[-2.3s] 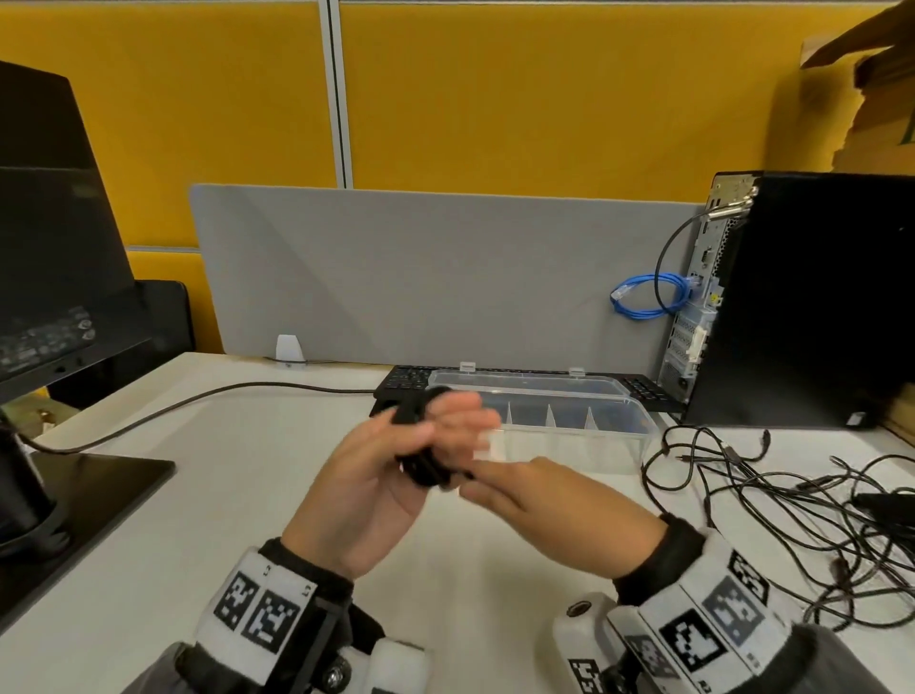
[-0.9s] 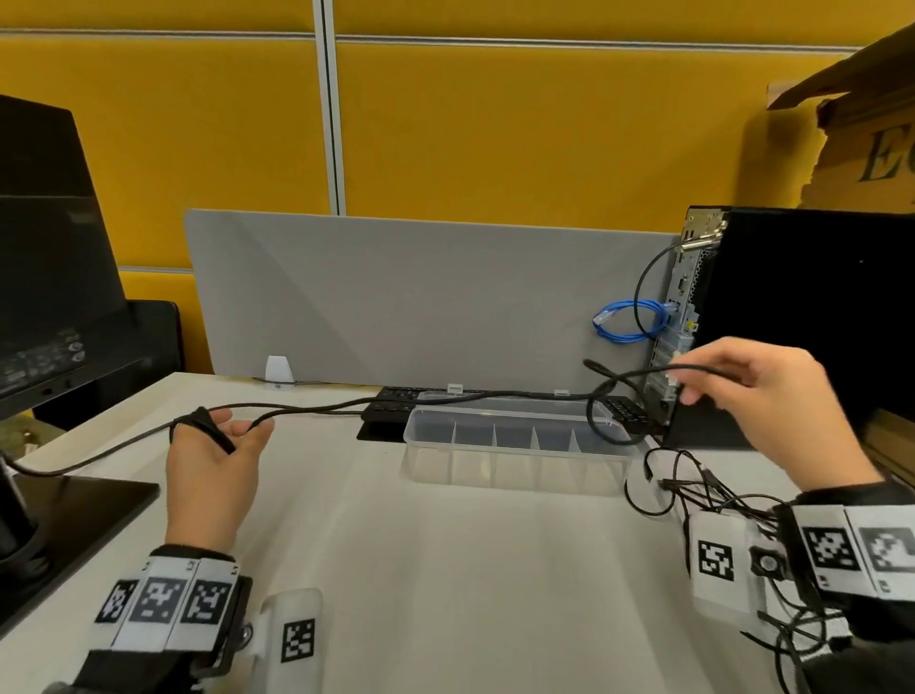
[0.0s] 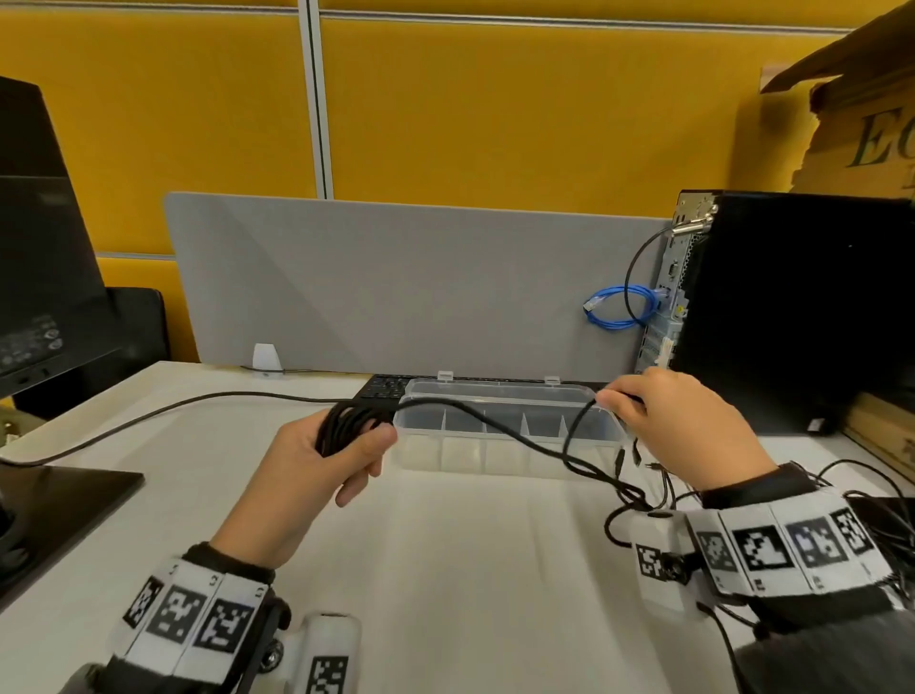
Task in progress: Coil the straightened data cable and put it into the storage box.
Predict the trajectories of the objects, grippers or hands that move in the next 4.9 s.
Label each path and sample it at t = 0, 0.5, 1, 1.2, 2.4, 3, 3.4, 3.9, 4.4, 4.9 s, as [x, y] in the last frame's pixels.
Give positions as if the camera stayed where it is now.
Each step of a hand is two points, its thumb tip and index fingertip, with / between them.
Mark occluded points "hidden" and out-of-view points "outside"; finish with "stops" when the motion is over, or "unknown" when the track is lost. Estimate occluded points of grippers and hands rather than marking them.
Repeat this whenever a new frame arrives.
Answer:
thick black data cable: [350, 422] [280, 417] [264, 420] [257, 424] [244, 427] [336, 432] [438, 488] [374, 436] [208, 408] [214, 422]
left hand: [395, 425]/[386, 447] [322, 384]/[333, 414] [300, 386]/[313, 410] [288, 388]/[305, 410] [268, 395]/[279, 412] [363, 407]/[384, 435] [430, 494]/[474, 507] [434, 471]/[422, 417] [254, 410]/[255, 401] [260, 413]/[269, 430]
right hand: [588, 385]/[592, 393] [497, 491]/[510, 505] [564, 390]/[558, 461] [597, 363]/[584, 408] [704, 344]/[714, 359] [462, 442]/[457, 381] [485, 385]/[451, 375] [427, 475]/[421, 486] [625, 412]/[640, 426] [705, 444]/[723, 439]

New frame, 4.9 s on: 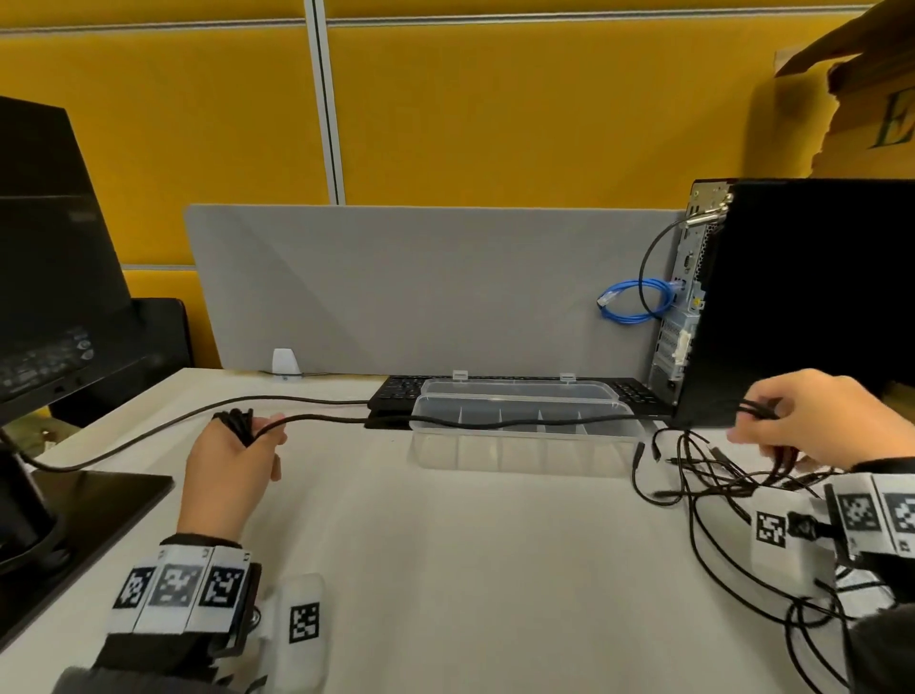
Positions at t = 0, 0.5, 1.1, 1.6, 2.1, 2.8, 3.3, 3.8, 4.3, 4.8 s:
thick black data cable: [239, 425] [373, 442] [389, 432] [320, 408] [305, 415] [373, 430] [398, 433] [410, 457] [317, 423] [388, 416]
left hand: [282, 416]/[290, 432] [401, 434]/[407, 449] [423, 394]/[435, 400] [336, 382]/[355, 402] [311, 381]/[343, 404] [378, 385]/[417, 389] [376, 419]/[430, 416] [455, 487]/[439, 455] [356, 437]/[354, 428] [404, 429]/[426, 394]
right hand: [726, 438]/[745, 433] [437, 481]/[425, 438] [440, 496]/[429, 513] [583, 402]/[626, 429] [654, 410]/[684, 351] [421, 526]/[415, 548] [474, 473]/[474, 491] [447, 480]/[451, 506] [550, 390]/[548, 414] [487, 496]/[465, 497]

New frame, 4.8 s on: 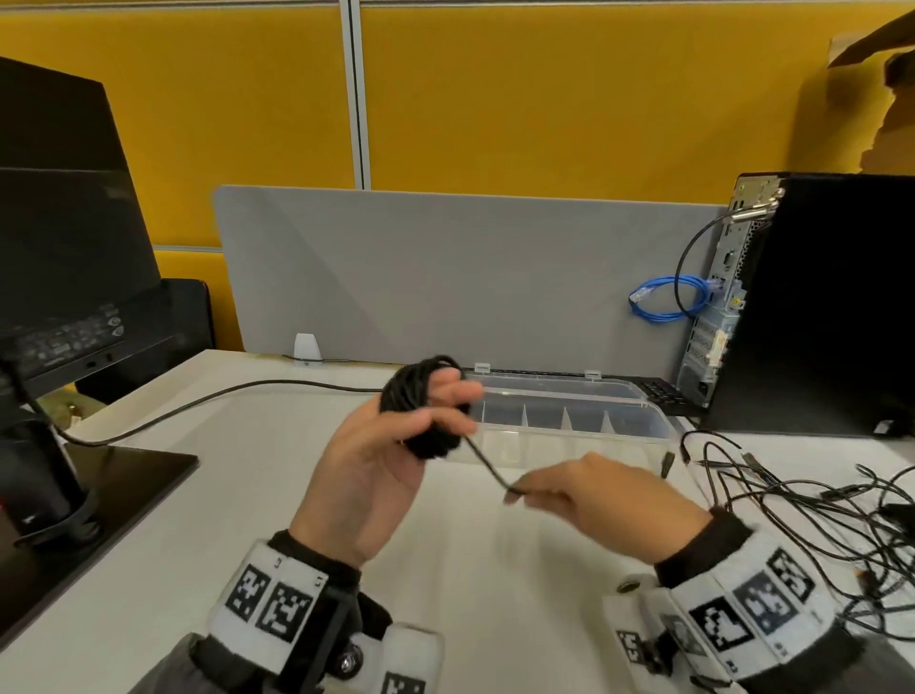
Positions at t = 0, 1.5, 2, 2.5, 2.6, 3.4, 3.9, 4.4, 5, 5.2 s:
thick black data cable: [423, 405] [492, 476] [488, 475] [485, 474] [491, 469] [453, 447] [501, 482] [493, 481] [481, 480] [479, 480]
left hand: [449, 419]/[467, 384] [498, 441]/[515, 437] [486, 438]/[505, 438] [479, 438]/[493, 458] [488, 442]/[505, 450] [446, 419]/[446, 409] [502, 453]/[516, 458] [500, 459]/[508, 456] [507, 473]/[490, 427] [514, 497]/[488, 422]
right hand: [519, 492]/[495, 492] [543, 431]/[521, 432] [500, 473]/[494, 466] [472, 520]/[481, 430] [477, 489]/[483, 420] [525, 456]/[487, 434] [519, 402]/[501, 416] [497, 440]/[482, 432] [478, 438]/[473, 431] [481, 443]/[474, 438]

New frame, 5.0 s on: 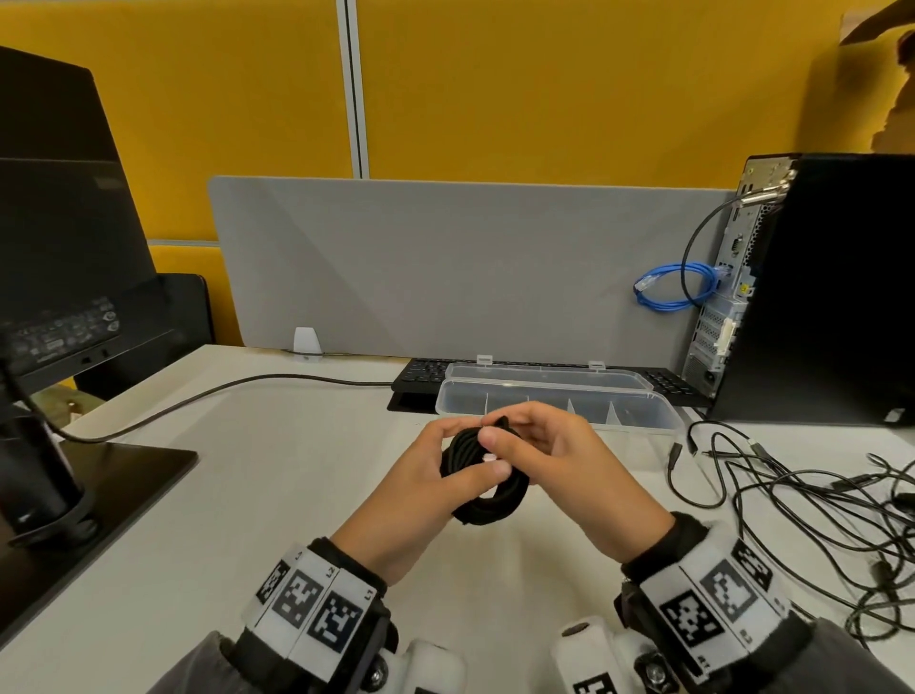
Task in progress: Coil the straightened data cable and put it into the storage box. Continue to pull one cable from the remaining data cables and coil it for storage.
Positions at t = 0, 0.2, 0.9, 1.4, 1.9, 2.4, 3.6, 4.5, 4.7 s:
thick black data cable: [485, 474] [482, 474] [481, 476] [477, 474] [481, 480] [490, 386] [464, 432] hidden hidden
thin black USB cable: hidden hidden hidden hidden hidden hidden hidden [720, 328] [697, 326]
left hand: [511, 466]/[493, 419] [519, 491]/[491, 413] [522, 472]/[506, 425] [514, 518]/[524, 455] [532, 513]/[540, 455] [517, 420]/[504, 374] [460, 408]/[450, 415] [607, 323]/[579, 280] [704, 326]/[681, 361]
right hand: [481, 431]/[476, 424] [484, 436]/[476, 430] [475, 438]/[483, 431] [465, 442]/[473, 438] [468, 438]/[476, 451] [486, 381]/[477, 362] [463, 399]/[465, 396] [714, 328]/[706, 320] [714, 296]/[700, 301]

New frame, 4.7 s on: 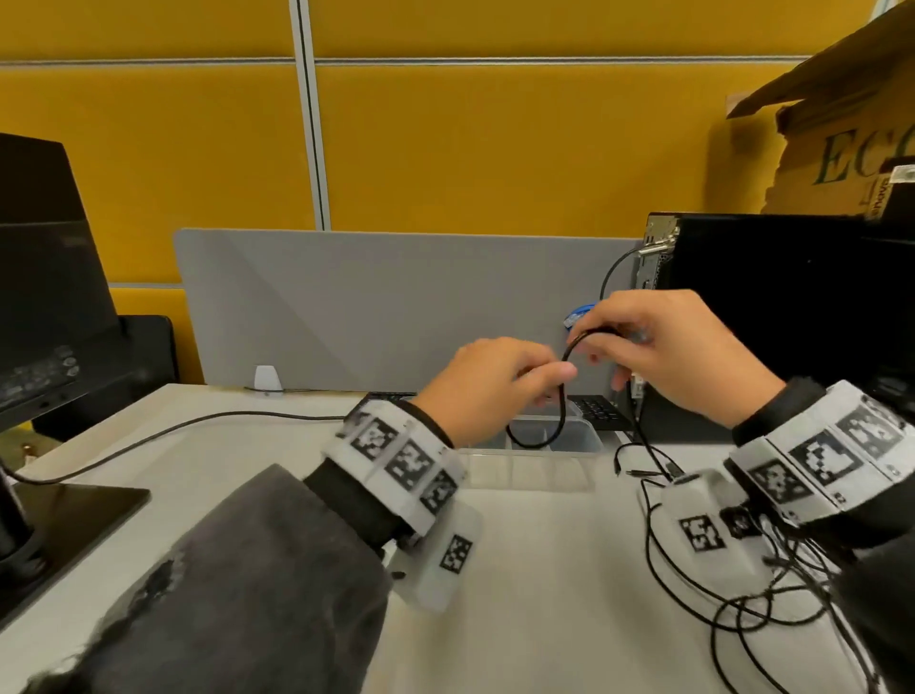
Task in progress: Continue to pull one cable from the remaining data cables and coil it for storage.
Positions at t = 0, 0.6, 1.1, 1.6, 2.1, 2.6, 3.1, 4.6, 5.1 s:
thin black USB cable: [566, 365] [394, 376] [448, 466] [408, 433] [412, 482] [407, 494] [399, 490] [394, 473] [374, 455]
left hand: [571, 365]/[558, 394] [145, 305]/[155, 316] [404, 376]/[426, 405] [395, 428]/[424, 404] [417, 448]/[459, 494] [418, 443]/[440, 520] [405, 467]/[433, 513] [384, 436]/[401, 480] [353, 421]/[410, 415]
right hand: [575, 341]/[566, 345] [692, 457]/[695, 474] [453, 429]/[454, 346] [442, 468]/[430, 469] [442, 432]/[430, 438] [424, 446]/[422, 457] [423, 446]/[426, 454] [426, 462]/[423, 476] [394, 533]/[374, 533]

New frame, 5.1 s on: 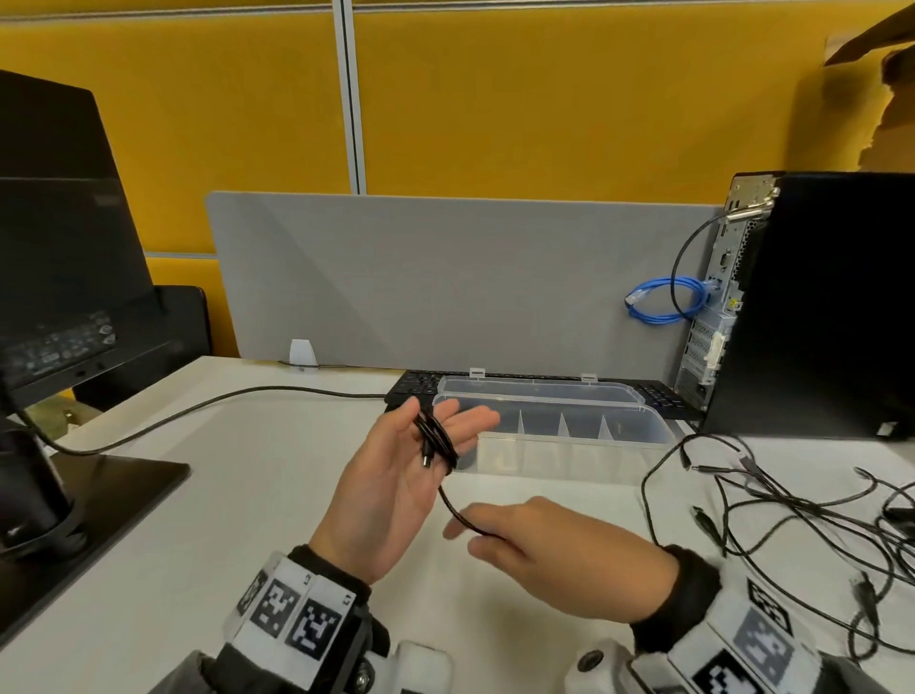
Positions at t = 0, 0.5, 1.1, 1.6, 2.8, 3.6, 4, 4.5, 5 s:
thin black USB cable: [436, 441] [482, 489] [468, 468] [309, 403] [464, 457] [402, 409] [468, 479] [454, 452] [480, 498]
left hand: [415, 402]/[474, 397] [484, 443]/[545, 482] [491, 466]/[500, 500] [277, 372]/[291, 386] [460, 425]/[507, 448] [403, 403]/[435, 385] [524, 487]/[518, 511] [453, 429]/[488, 438] [498, 460]/[468, 507]
right hand: [460, 530]/[435, 527] [500, 465]/[491, 475] [538, 423]/[542, 441] [718, 418]/[698, 409] [497, 471]/[476, 452] [512, 453]/[537, 475] [490, 448]/[486, 445] [464, 497]/[480, 456] [452, 534]/[494, 495]

